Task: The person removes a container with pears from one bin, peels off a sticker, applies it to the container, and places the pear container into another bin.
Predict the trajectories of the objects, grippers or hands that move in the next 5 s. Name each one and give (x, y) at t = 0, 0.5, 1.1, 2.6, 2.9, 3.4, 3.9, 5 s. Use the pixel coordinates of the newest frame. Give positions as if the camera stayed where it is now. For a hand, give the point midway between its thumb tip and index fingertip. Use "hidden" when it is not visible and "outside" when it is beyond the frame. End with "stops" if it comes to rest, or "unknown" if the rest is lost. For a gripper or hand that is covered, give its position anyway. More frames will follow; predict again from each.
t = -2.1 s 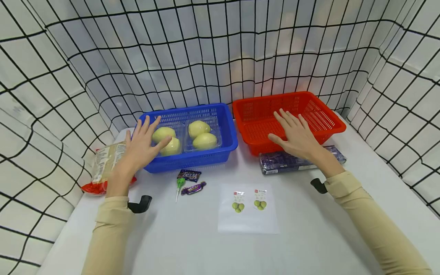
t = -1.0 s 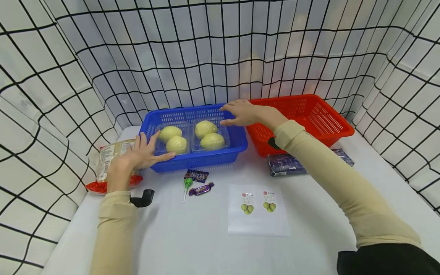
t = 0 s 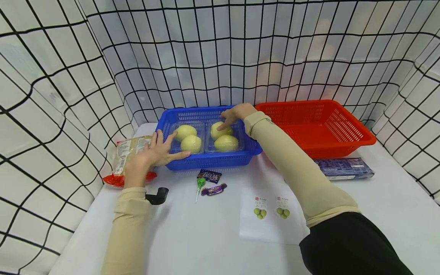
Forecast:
clear plastic container of pears: (224, 137) (226, 139) (226, 133) (227, 136) (242, 202) (246, 234) (243, 231) (244, 228)
right hand: (212, 122) (215, 124) (211, 119) (227, 129) (231, 182) (223, 208) (223, 193) (261, 197)

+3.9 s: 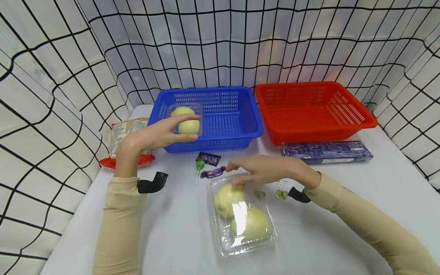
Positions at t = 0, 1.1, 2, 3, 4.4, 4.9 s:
clear plastic container of pears: (241, 215) (242, 212) (242, 213) (242, 213) (248, 215) (263, 191)
pear label sticker: (259, 192) (259, 192) (247, 201) (256, 204) (256, 204) (284, 199)
left hand: (191, 128) (216, 184) (216, 183) (212, 148) (192, 124) unknown
right hand: (222, 178) (260, 182) (234, 182) (249, 169) (228, 184) (252, 170)

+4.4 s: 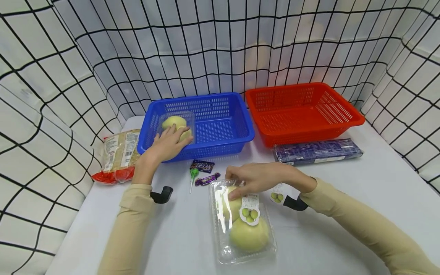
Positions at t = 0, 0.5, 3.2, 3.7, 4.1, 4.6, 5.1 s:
clear plastic container of pears: (242, 220) (254, 195) hidden hidden (314, 116) (318, 116) (318, 116)
pear label sticker: (250, 211) (271, 202) hidden hidden (323, 109) stops
right hand: (220, 190) (242, 174) unknown

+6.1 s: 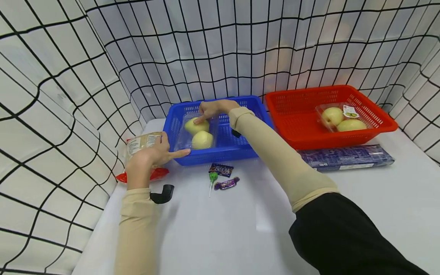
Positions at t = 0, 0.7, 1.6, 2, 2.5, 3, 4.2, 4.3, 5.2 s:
clear plastic container of pears: (199, 132) (199, 121) (259, 123) (277, 188) (280, 222) (279, 227) (276, 224) stops
pear label sticker: (300, 200) (300, 200) (300, 200) (300, 200) (300, 200) (300, 200) (300, 200) (300, 200) (316, 201)
left hand: (169, 141) (169, 140) (169, 140) (170, 139) (170, 138) (171, 139) (233, 169) (246, 186) (256, 195)
right hand: (191, 120) (188, 107) (264, 107) (272, 163) (264, 191) (260, 196) (287, 185) (288, 187) (309, 192)

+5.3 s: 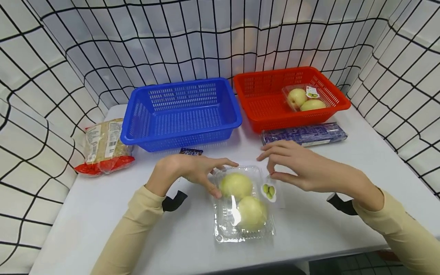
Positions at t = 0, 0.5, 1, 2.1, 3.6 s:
clear plastic container of pears: (243, 203) (243, 204) (244, 205) (247, 204) (272, 90)
pear label sticker: (269, 189) (247, 194) (247, 197) (254, 200) (279, 95)
left hand: (222, 179) (221, 181) (221, 180) (194, 141) unknown
right hand: (263, 177) (230, 182) (229, 189) (231, 176) (261, 71)

